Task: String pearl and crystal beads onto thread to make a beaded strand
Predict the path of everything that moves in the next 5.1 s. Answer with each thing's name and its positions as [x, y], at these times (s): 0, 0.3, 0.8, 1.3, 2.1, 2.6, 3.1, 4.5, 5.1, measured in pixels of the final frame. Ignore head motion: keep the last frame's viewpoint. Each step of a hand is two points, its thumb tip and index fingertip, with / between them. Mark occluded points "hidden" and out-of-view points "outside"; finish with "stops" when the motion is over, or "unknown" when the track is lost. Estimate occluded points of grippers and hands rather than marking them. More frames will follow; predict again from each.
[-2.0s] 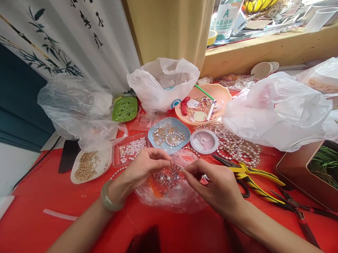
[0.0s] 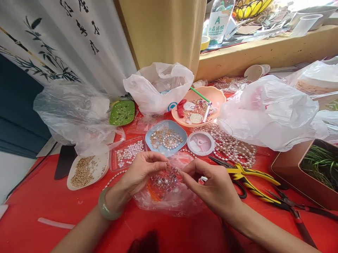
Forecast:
thin beading thread: [174, 168] [174, 168] [174, 168] [174, 168] [175, 168] [174, 170] [171, 158] [141, 123] [146, 123]
left hand: [169, 164]/[166, 161] [169, 164]/[166, 162] [169, 165]/[166, 162] [171, 165]/[166, 163] [170, 165]/[166, 162] [171, 166]/[169, 162] [169, 154]/[167, 155] [75, 82]/[66, 77] [84, 89]/[78, 84]
right hand: [183, 172]/[185, 181] [183, 172]/[185, 181] [185, 171]/[185, 180] [185, 171]/[186, 180] [185, 173]/[186, 180] [178, 174]/[181, 181] [179, 157]/[172, 165] [204, 148]/[198, 160] [217, 149]/[209, 158]

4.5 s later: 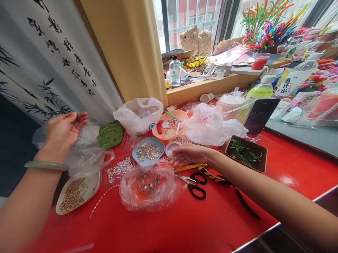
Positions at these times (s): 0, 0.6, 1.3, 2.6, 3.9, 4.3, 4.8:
thin beading thread: [128, 139] [131, 138] [154, 142] [147, 99] [159, 129] [173, 112] hidden
left hand: [79, 117]/[76, 115] [87, 121]/[85, 119] [139, 139]/[138, 141] [158, 154]/[161, 151] [147, 179]/[150, 180] [150, 180]/[153, 180] [148, 177]/[151, 176]
right hand: [173, 151]/[169, 159] [180, 149]/[176, 157] [170, 143]/[168, 149] [150, 65]/[140, 64] [161, 128]/[161, 131] [175, 111]/[174, 113] unknown

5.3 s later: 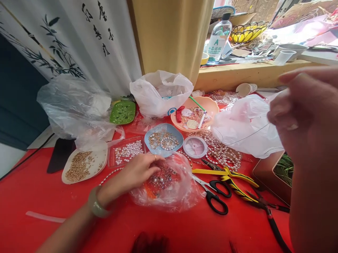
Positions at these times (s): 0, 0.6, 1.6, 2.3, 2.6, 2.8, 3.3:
thin beading thread: hidden [179, 148] [173, 156] [185, 148] [178, 154] [176, 154] [172, 181]
left hand: [158, 169]/[165, 163] [150, 166]/[156, 171] [153, 159]/[153, 158] [152, 162]/[153, 165] [155, 167]/[159, 170] [166, 171]/[171, 173] [152, 175]/[156, 182]

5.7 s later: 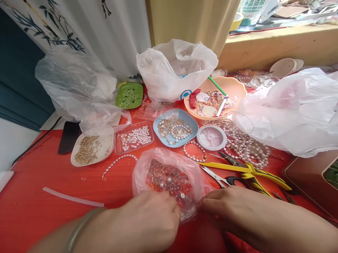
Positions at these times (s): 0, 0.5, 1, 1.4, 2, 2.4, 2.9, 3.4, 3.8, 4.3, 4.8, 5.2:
thin beading thread: hidden hidden hidden hidden hidden hidden [222, 116] hidden hidden [201, 133] [185, 146] [184, 148]
small dark crystal bead: hidden hidden hidden hidden hidden hidden [181, 157] [172, 143] [171, 141] [174, 145] [172, 141] [172, 142]

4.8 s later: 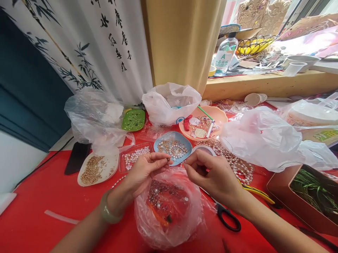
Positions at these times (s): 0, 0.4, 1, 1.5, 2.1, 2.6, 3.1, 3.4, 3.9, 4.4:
thin beading thread: [179, 163] [178, 165] [175, 166] [183, 156] [189, 150] [185, 159] [193, 155] [187, 157] [184, 158] [177, 166]
left hand: [170, 161]/[169, 157] [170, 162]/[168, 158] [172, 166]/[169, 161] [181, 155]/[182, 158] [163, 153]/[164, 157] [157, 188]/[158, 195] [173, 180]/[176, 180] [178, 153]/[175, 149] [178, 153]/[174, 151] [182, 167]/[175, 162]
right hand: [189, 166]/[189, 172] [190, 168]/[190, 175] [183, 169]/[182, 174] [183, 158]/[180, 157] [194, 148]/[198, 154] [188, 159]/[192, 164] [195, 154]/[199, 158] [192, 157]/[195, 162] [191, 161]/[191, 167] [180, 166]/[179, 167]

